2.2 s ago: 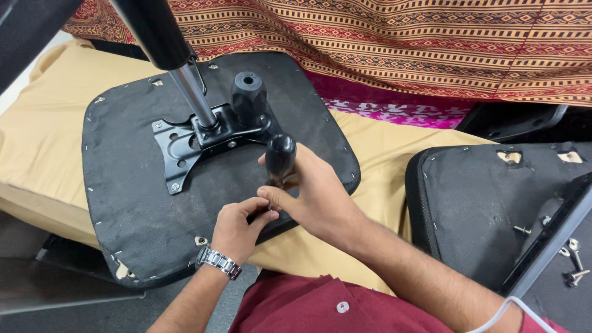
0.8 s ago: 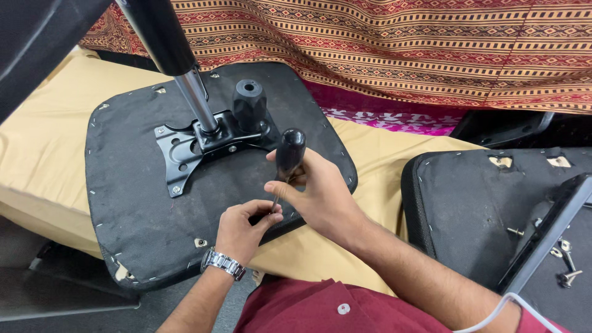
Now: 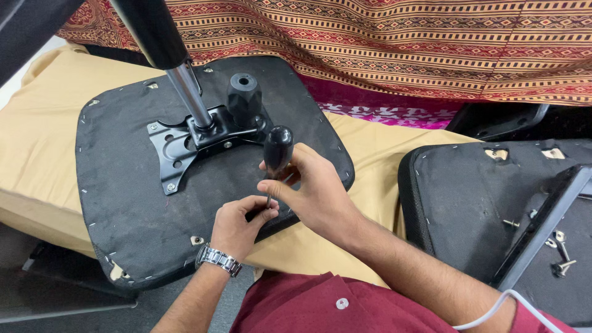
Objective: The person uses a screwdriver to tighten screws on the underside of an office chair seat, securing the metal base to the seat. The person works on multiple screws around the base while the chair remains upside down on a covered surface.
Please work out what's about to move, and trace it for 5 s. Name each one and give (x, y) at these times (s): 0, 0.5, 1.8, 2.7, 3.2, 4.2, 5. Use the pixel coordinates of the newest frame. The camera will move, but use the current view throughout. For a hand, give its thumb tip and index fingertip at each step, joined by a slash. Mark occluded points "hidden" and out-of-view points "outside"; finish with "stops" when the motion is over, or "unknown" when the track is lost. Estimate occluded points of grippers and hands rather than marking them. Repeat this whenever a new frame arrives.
black-handled screwdriver: (277, 158) (283, 157) (283, 161) (295, 161) (284, 168) (292, 163) (290, 161)
right hand: (264, 188)/(267, 167) (268, 190)/(273, 165) (264, 188)/(276, 162) (276, 185)/(279, 157) (271, 191)/(274, 165) (272, 184)/(279, 160) (273, 187)/(273, 159)

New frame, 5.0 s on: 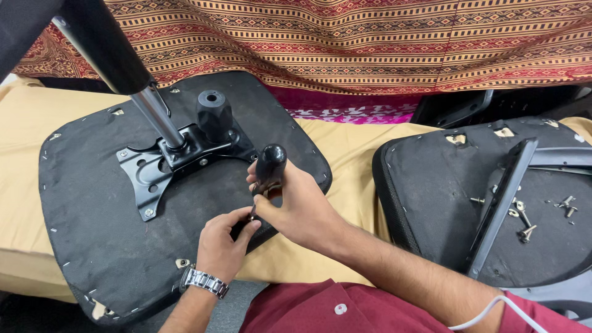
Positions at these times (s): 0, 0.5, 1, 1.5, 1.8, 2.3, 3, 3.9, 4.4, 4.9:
black-handled screwdriver: (268, 172) (269, 173) (265, 172) (267, 181) (272, 181) (274, 180) (269, 185) (268, 186) (256, 204) (253, 204)
right hand: (254, 199)/(251, 172) (253, 196)/(256, 173) (250, 200)/(253, 175) (251, 206)/(257, 185) (254, 204)/(259, 182) (255, 199)/(261, 182) (252, 207)/(258, 184) (246, 210)/(257, 188) (243, 221)/(249, 207) (243, 222)/(248, 208)

